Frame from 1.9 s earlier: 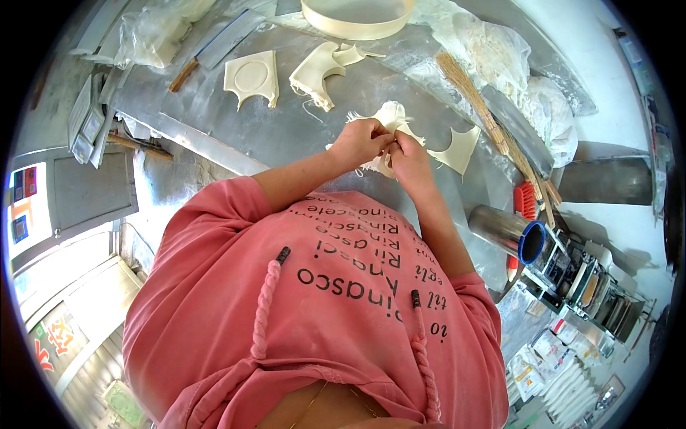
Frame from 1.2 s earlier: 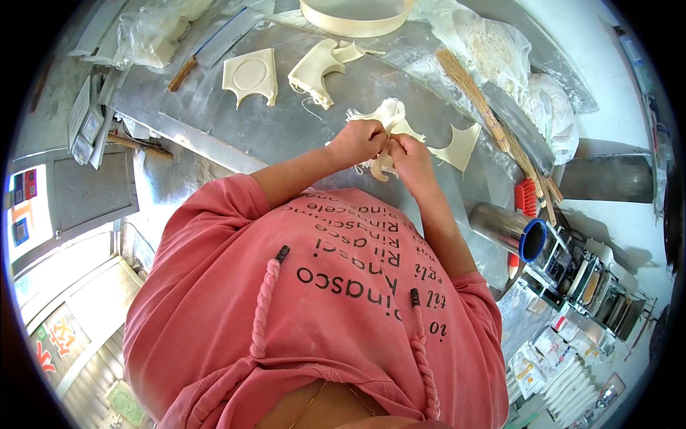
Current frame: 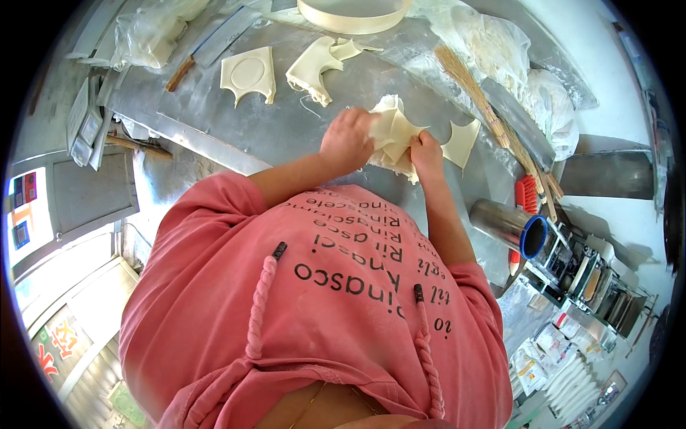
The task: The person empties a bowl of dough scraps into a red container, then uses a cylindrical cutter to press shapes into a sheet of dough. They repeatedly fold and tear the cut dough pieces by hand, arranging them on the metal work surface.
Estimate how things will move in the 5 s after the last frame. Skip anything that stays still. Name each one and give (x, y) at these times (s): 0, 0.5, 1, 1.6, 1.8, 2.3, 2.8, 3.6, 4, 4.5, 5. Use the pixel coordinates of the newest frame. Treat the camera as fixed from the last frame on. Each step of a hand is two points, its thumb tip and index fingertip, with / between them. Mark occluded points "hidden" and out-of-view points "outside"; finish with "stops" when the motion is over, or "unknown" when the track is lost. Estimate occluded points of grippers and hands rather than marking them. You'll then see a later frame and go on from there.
thin folded dough scrap: (392, 135) (384, 137) (385, 138) (375, 133) (375, 133) (375, 133) (375, 133) hidden hidden hidden hidden
thin folded dough scrap: (311, 65) (311, 65) (311, 65) (311, 65) (311, 65) (311, 65) (314, 62) (392, 135) (385, 138) (386, 146) (385, 122)
left hand: (367, 137)/(375, 121) (347, 152)/(346, 148) (373, 153)/(383, 123) (372, 154)/(385, 120) (346, 101)/(345, 88) (318, 60)/(313, 60) (311, 52)/(308, 49) (393, 128)/(390, 131) (385, 129)/(383, 133) (385, 136)/(384, 139) (384, 125)/(388, 132)
right hand: (413, 137)/(414, 142) (414, 135)/(416, 140) (392, 155)/(392, 131) (385, 126)/(394, 104) (379, 127)/(398, 103) (407, 109)/(412, 99) (404, 110)/(405, 103) (403, 127)/(404, 127) (396, 132)/(392, 128) (396, 135)/(394, 138) (399, 128)/(393, 130)

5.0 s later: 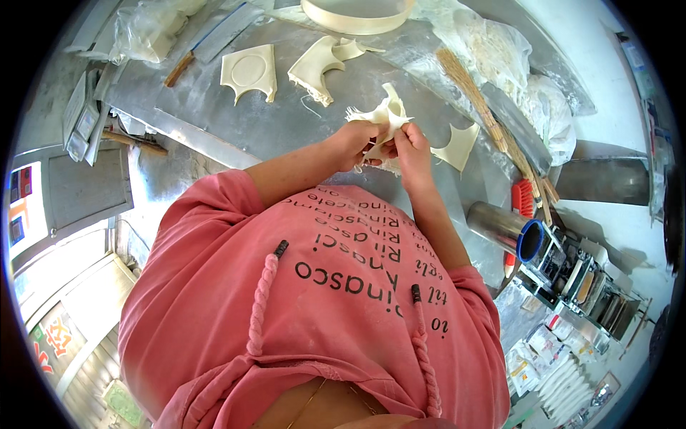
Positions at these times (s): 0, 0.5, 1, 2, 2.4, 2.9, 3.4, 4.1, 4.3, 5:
thin folded dough scrap: (388, 124) (392, 140) (385, 131) (387, 142) (387, 140) (374, 132) (374, 132) hidden hidden hidden
thin folded dough scrap: (313, 64) (313, 64) (313, 64) (313, 64) (313, 64) (313, 64) (318, 62) (403, 113) (409, 137) (388, 141)
left hand: (385, 127)/(389, 134) (390, 140)/(391, 137) (375, 116)/(395, 124) (367, 139)/(372, 106) (363, 142)/(378, 119) (366, 140)/(377, 121) (312, 58)/(306, 51) (390, 101)/(389, 80) (393, 130)/(391, 124) (387, 129)/(385, 133)
right hand: (400, 130)/(393, 132) (415, 137)/(400, 141) (403, 142)/(392, 131) (406, 157)/(404, 129) (408, 154)/(403, 124) (392, 124)/(408, 106) unknown

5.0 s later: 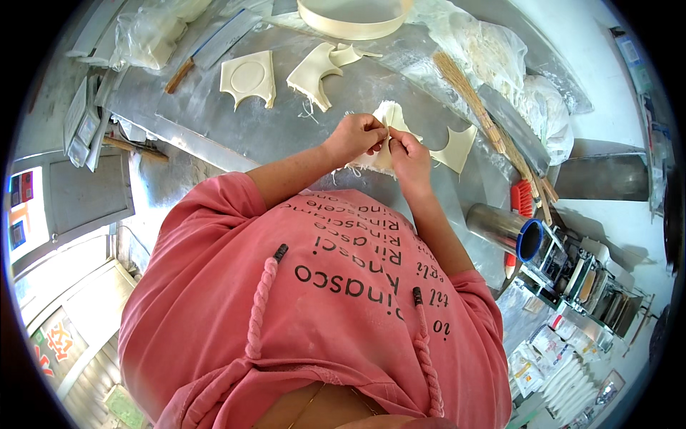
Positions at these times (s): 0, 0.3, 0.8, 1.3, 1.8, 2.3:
left hand: (384, 133)/(383, 137) (384, 138)/(380, 141) (378, 131)/(388, 136) (364, 141)/(364, 129) (359, 148)/(366, 137) (365, 165)/(381, 149)
right hand: (395, 140)/(390, 132) (394, 135)/(388, 139) (396, 133)/(393, 141) (409, 141)/(411, 142) (404, 159)/(405, 147) (399, 152)/(400, 131)

